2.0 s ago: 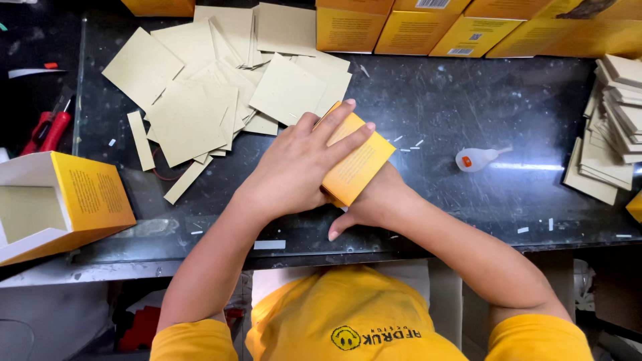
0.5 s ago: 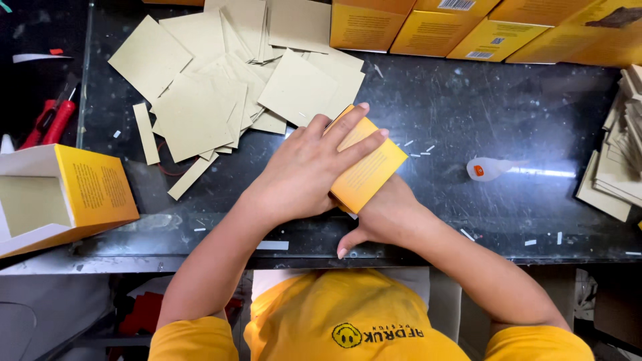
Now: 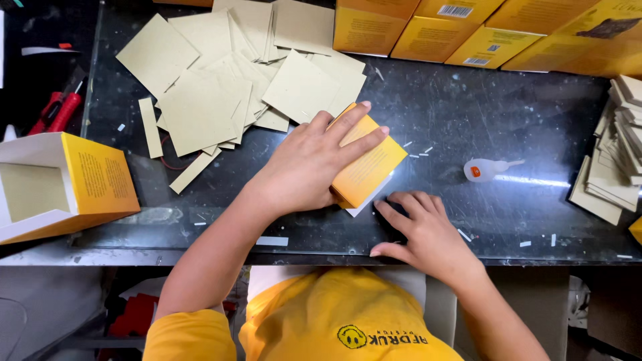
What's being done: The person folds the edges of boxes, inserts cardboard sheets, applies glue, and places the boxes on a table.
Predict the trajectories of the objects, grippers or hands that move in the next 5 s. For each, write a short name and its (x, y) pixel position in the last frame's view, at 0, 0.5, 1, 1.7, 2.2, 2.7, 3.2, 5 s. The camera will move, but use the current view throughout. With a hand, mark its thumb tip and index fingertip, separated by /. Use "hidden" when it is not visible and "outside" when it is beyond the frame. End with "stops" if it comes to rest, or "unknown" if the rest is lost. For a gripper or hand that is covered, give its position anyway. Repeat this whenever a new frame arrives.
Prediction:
right hand: (371, 254)/(378, 208) (356, 256)/(365, 198) (355, 259)/(358, 202) (348, 247)/(357, 199) (348, 253)/(351, 198) (355, 232)/(361, 198) (350, 214)/(377, 178) (353, 229)/(346, 198)

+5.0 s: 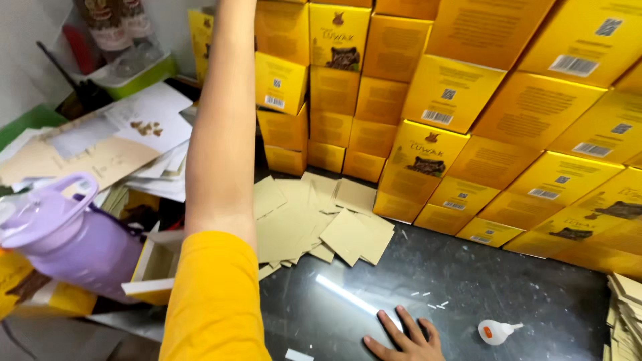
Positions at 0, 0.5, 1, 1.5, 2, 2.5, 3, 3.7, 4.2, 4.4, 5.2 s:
yellow box with white flaps: outside outside outside outside (407, 322) (401, 327) (397, 327) (391, 323) (392, 317) (392, 319) (405, 309)
right hand: outside/(364, 333) outside/(385, 321) outside outside (439, 353)/(424, 346) (426, 354)/(419, 356) (415, 357)/(413, 343) (411, 356)/(412, 355) (408, 360)/(408, 345) (408, 360)/(401, 339) outside/(405, 336)

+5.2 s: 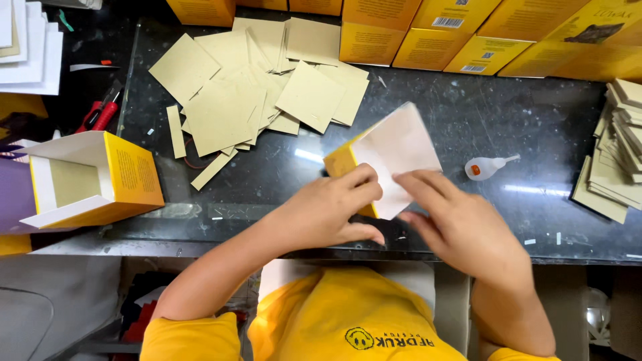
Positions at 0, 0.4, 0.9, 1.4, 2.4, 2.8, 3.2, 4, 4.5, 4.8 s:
yellow box with white flaps: (386, 162) (384, 172) (386, 169) (386, 169) (389, 160) (391, 174) (383, 168) (379, 168) (383, 165) (370, 159)
left hand: (381, 240)/(378, 198) (365, 226)/(372, 199) (359, 205)/(358, 211) (359, 207)/(362, 204) (382, 223)/(385, 187) (375, 216)/(364, 209) (361, 201)/(361, 194) (353, 199)/(355, 200) (356, 199)/(353, 203) (368, 205)/(383, 172)
right hand: (402, 219)/(392, 193) (413, 212)/(404, 212) (413, 202)/(402, 200) (398, 202)/(397, 194) (402, 216)/(390, 178) (423, 198)/(413, 194) (400, 200)/(397, 190) (394, 201)/(402, 200) (395, 200)/(399, 197) (396, 212)/(387, 197)

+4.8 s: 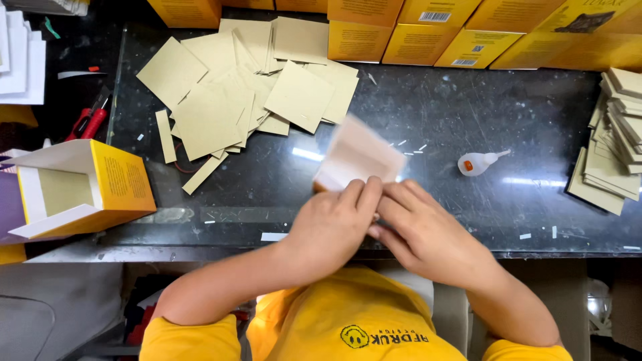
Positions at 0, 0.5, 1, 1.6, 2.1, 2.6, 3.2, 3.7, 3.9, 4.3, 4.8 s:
yellow box with white flaps: (359, 160) (372, 157) (371, 156) (369, 156) (304, 188) (252, 199) (305, 178) (351, 163) (353, 165) (360, 169) (358, 165)
square beige cardboard sheet: (299, 96) (299, 96) (299, 96) (299, 96) (299, 96) (299, 93) (390, 194) (378, 208) (377, 203) hidden hidden
left hand: (359, 207)/(373, 173) (352, 195)/(358, 192) (348, 197)/(353, 195) (348, 192)/(351, 191) (310, 241)/(242, 145) (257, 267)/(202, 144) (284, 225)/(312, 137) (315, 206)/(372, 128) (318, 208)/(373, 133) (324, 209)/(383, 138) (323, 201)/(378, 130)
right hand: (386, 214)/(377, 198) (413, 184)/(398, 184) (393, 185)/(391, 178) (391, 188)/(396, 185) (376, 195)/(365, 179) (309, 124)/(327, 61) (434, 195)/(423, 191) (406, 222)/(402, 222) (400, 216)/(396, 210) (366, 201)/(372, 199) (394, 218)/(394, 201)

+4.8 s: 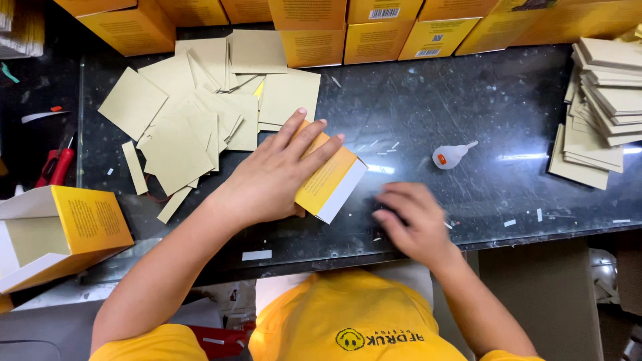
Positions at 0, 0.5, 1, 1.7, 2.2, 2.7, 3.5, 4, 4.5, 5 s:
small white glue bottle with orange label: (449, 155) (454, 156) (364, 202) (371, 185) (353, 213) (443, 145) (427, 150) stops
left hand: (296, 216)/(340, 139) (305, 212)/(340, 140) (305, 211)/(348, 145) (307, 212)/(347, 146) (308, 209)/(347, 146) (303, 214)/(347, 145) (301, 214)/(344, 144) (304, 211)/(346, 145) (308, 203)/(345, 146) (310, 206)/(345, 143)
right hand: (369, 224)/(368, 206) (444, 162)/(447, 152) (377, 202)/(367, 193) (376, 194)/(369, 181) (362, 215)/(352, 205) (433, 155)/(439, 144) (353, 215)/(357, 196) (335, 241)/(340, 209) (334, 247)/(339, 207) (325, 249)/(343, 195)

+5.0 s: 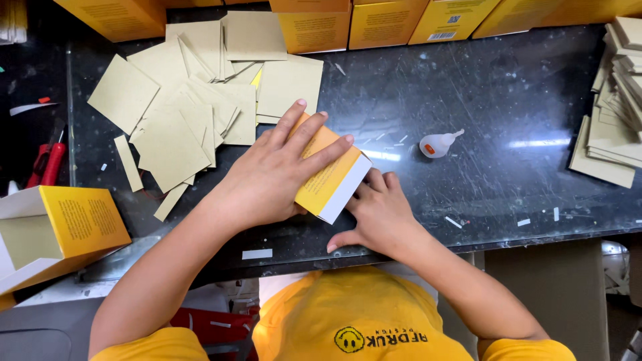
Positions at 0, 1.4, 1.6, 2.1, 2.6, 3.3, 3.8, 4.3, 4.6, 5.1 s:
yellow box with white flaps: (326, 171) (308, 163) (307, 163) (256, 224) (234, 200) (290, 186) (330, 171) (340, 169) stops
square beige cardboard sheet: (290, 87) (290, 87) (290, 87) (290, 87) (301, 110) (341, 205) (349, 199) hidden hidden hidden
left hand: (310, 206)/(348, 141) (299, 201)/(301, 198) (301, 199)/(300, 199) (285, 259)/(192, 202) (266, 258)/(248, 233) (284, 239)/(310, 162) (312, 221)/(348, 149) (322, 215)/(358, 146) (325, 211)/(360, 147) (326, 216)/(359, 148)
right hand: (326, 248)/(346, 193) (340, 195)/(330, 186) (337, 190)/(334, 183) (295, 247)/(291, 248) (310, 145)/(307, 95) (339, 238)/(343, 201) (340, 249)/(349, 208) (349, 251)/(352, 195) (346, 258)/(344, 207) (443, 185)/(454, 179)

